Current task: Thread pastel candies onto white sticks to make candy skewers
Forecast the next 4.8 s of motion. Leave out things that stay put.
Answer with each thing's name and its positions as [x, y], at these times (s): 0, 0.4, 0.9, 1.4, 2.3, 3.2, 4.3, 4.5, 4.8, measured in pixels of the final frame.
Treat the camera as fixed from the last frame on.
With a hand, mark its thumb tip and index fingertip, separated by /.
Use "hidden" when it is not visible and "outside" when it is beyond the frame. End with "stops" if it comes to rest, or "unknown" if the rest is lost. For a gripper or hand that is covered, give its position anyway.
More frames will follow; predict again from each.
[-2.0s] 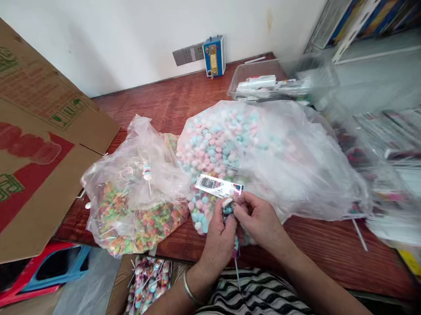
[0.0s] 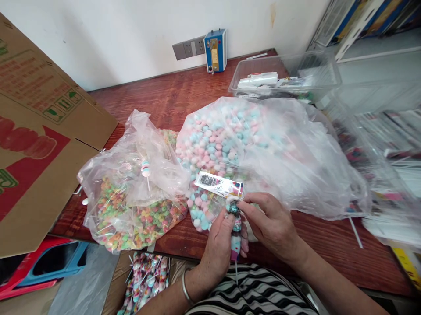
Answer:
candy skewer in printed wrapper: [236, 232] [234, 231] [240, 233] [218, 216] [217, 206] [220, 206] [213, 203] [214, 207] [224, 219]
left hand: [232, 213]/[240, 223] [232, 213]/[230, 207] [232, 214]/[234, 217] [204, 188]/[210, 195] [198, 175]/[204, 180] [200, 178]/[207, 185] [197, 172]/[205, 181] [201, 171]/[209, 179] [216, 188]/[223, 199]
right hand: [250, 211]/[237, 207] [249, 214]/[237, 212] [246, 213]/[245, 209] [232, 241]/[233, 251] unknown

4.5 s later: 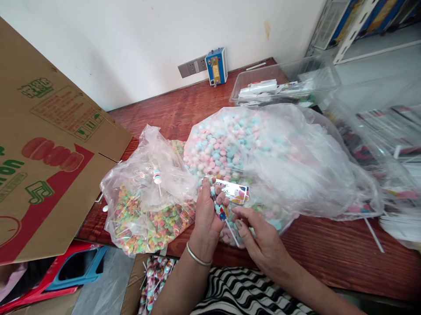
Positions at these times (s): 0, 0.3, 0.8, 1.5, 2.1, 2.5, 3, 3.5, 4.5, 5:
candy skewer in printed wrapper: [220, 210] [231, 222] [236, 224] [237, 232] [232, 234] [230, 214] [230, 204] [233, 194] [239, 209] [248, 228]
left hand: [207, 176]/[214, 184] [221, 192]/[229, 202] [238, 240]/[231, 225] [235, 258]/[242, 260] [243, 262]/[246, 255] [238, 236]/[238, 240] [237, 220]/[241, 219] [241, 213]/[243, 220] [253, 229]/[252, 226] [264, 254]/[260, 245]
right hand: [238, 225]/[230, 215] [242, 236]/[235, 236] [241, 238]/[248, 249] [254, 261]/[257, 277] [251, 266]/[256, 283] [246, 247]/[247, 261] [241, 224]/[238, 234] [240, 221]/[236, 228] [256, 241]/[250, 234] [270, 258]/[261, 266]

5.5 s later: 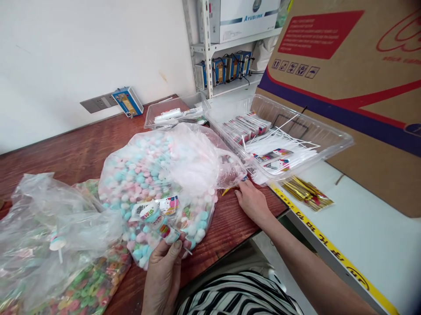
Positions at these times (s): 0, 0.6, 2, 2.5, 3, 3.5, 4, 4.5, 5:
candy skewer in printed wrapper: [168, 233] [157, 230] [165, 224] [174, 218] [179, 213] [177, 208] [163, 207] [164, 206] [166, 229]
gold twist tie: [228, 189] [228, 201] [231, 202] [226, 200] [170, 225] [169, 226] [166, 226] [165, 229] [165, 247]
left hand: [182, 239]/[179, 235] [168, 240]/[171, 238] [169, 242]/[169, 243] [169, 239]/[172, 241] [166, 234]/[173, 227] [166, 230]/[171, 224] [164, 225]/[165, 227] [163, 229]/[167, 226] [141, 254]/[152, 247]
right hand: [238, 190]/[236, 189] [239, 197]/[239, 199] [237, 205]/[231, 208] [229, 205]/[228, 208] [173, 229]/[176, 231] [175, 228]/[173, 225] [172, 221]/[169, 209] [168, 228]/[170, 234] [171, 232]/[177, 233]

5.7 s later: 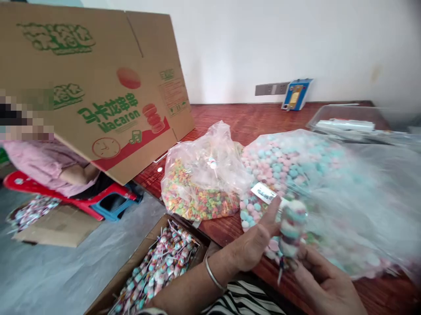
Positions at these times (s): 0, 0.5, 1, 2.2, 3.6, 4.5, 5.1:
candy skewer in printed wrapper: [290, 236] [216, 258] hidden hidden hidden hidden hidden
pastel candy skewer on white stick: [212, 161] [212, 161] [212, 161] [216, 163] [245, 178] [242, 181] [247, 178]
small pale round candy: hidden hidden hidden hidden [213, 146] [216, 149] [234, 157]
right hand: [282, 250]/[277, 257] [228, 235]/[223, 233] [291, 207]/[292, 200] [224, 174]/[222, 178] [253, 203]/[245, 198] [251, 198]/[244, 201] [255, 198]/[248, 208]

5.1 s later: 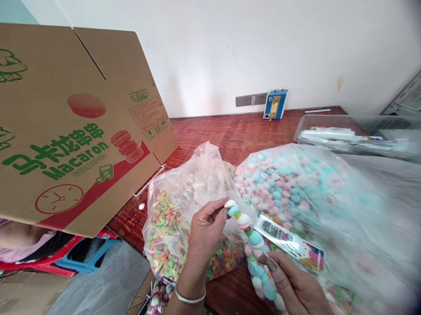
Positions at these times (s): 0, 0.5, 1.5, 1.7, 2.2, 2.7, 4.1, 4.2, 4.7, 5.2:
pastel candy skewer on white stick: [251, 232] [250, 236] hidden hidden hidden outside stops
clear printed candy wrapper: hidden hidden [280, 236] [282, 237] [318, 253] [308, 253] [299, 249] [300, 251] [291, 245] [247, 224]
left hand: [228, 209]/[230, 200] [229, 204]/[230, 205] [315, 295]/[319, 272] [321, 295]/[321, 276] [324, 258]/[323, 246] [309, 243]/[298, 249] [300, 241]/[293, 244] [295, 239]/[289, 242] [289, 237]/[285, 238] [254, 218]/[251, 223]
right hand: [267, 263]/[260, 276] [265, 272]/[259, 278] [309, 251]/[306, 239] [307, 245]/[306, 246] [331, 249]/[314, 240] [326, 258]/[320, 266] [317, 260]/[296, 251] [317, 261]/[297, 253] [325, 268]/[319, 257] [334, 309]/[323, 298]

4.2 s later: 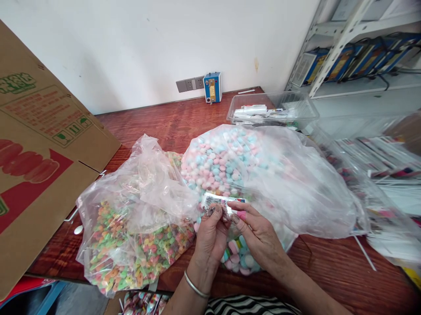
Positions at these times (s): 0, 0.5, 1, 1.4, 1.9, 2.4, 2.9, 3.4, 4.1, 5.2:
pastel candy skewer on white stick: [232, 248] [232, 248] [232, 248] [226, 260] [265, 248] [274, 257] [284, 259] [269, 253] [263, 243] [268, 238]
clear printed candy wrapper: [226, 213] [221, 210] [188, 207] [166, 232] [204, 230] [213, 219] [227, 220] [228, 211] [230, 211] [230, 205]
left hand: [220, 205]/[220, 209] [221, 204]/[219, 207] [190, 200]/[188, 205] [167, 230]/[163, 234] [203, 226]/[201, 227] [217, 214]/[213, 212] [228, 216]/[223, 216] [228, 198]/[233, 201] [228, 199]/[235, 204] [232, 196]/[236, 202]
right hand: [235, 216]/[223, 216] [238, 219]/[235, 213] [240, 247]/[233, 242] [198, 290]/[197, 279] [291, 275]/[283, 255] [302, 278]/[287, 276] [312, 282]/[300, 277] [281, 267]/[276, 285] [275, 270]/[265, 260] [272, 254]/[267, 258]

